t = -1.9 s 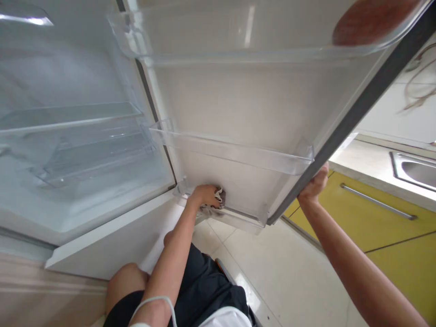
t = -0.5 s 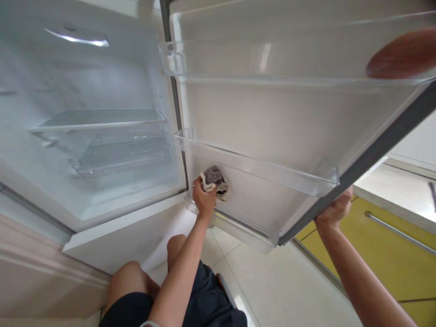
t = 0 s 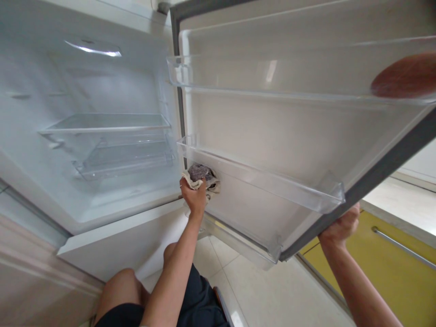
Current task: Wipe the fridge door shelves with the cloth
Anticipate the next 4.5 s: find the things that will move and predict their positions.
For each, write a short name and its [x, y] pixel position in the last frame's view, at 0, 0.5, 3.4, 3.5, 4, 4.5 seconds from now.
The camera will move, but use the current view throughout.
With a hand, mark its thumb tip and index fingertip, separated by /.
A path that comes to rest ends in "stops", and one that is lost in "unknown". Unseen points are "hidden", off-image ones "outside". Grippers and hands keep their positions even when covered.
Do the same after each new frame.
grey and cream cloth: [202, 178] [265, 205] [177, 214] [177, 213] [170, 210] [233, 220]
fridge door with clear shelves: [279, 132] [285, 128] [249, 135] stops
left hand: [203, 177]/[193, 175] [270, 213]/[266, 199] [168, 213]/[157, 209] [168, 212]/[158, 208] [173, 221]/[168, 210] [204, 269]/[206, 219]
right hand: [354, 204]/[343, 215] [354, 202]/[343, 214] [256, 256]/[252, 233] [213, 269]/[202, 239] [179, 244]/[173, 207] [226, 233]/[242, 214]

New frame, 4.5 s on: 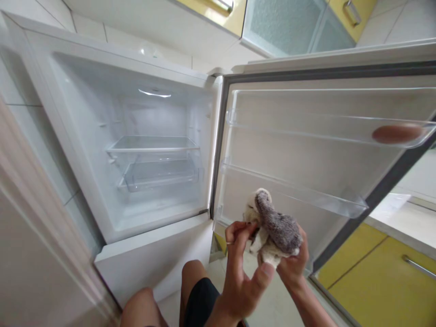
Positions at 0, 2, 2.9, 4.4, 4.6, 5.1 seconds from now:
grey and cream cloth: [274, 229] [268, 198] [409, 211] [214, 172] [213, 162] [236, 163]
fridge door with clear shelves: [303, 163] [303, 156] [295, 163] [301, 170] [302, 171] [294, 173]
left hand: [265, 265]/[252, 227] [251, 236]/[253, 240] stops
right hand: [269, 240]/[282, 224] [271, 199]/[267, 191] [369, 221]/[388, 212] [197, 188]/[197, 189] [198, 165]/[200, 166] [248, 162]/[240, 160]

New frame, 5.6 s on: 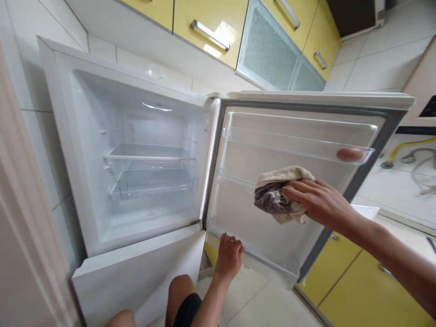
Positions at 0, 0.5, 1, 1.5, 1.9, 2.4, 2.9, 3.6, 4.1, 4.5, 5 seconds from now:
grey and cream cloth: [281, 193] [310, 199] [247, 178] [229, 165] [260, 174] [306, 188] [238, 172] [228, 171] [238, 170] [284, 197] [360, 229]
fridge door with clear shelves: [283, 182] [279, 178] [276, 181] [276, 186] [275, 186] [275, 186] [280, 189] [282, 189] [285, 191] [284, 187] [278, 189]
right hand: [303, 196]/[283, 194] [329, 199]/[311, 186] [260, 179]/[252, 176] [227, 162]/[223, 161] [270, 171]/[261, 169] [327, 190]/[305, 179] [246, 166]/[241, 165] [234, 166]/[225, 166] [253, 173]/[237, 167] [304, 202]/[292, 191] [387, 237]/[390, 215]

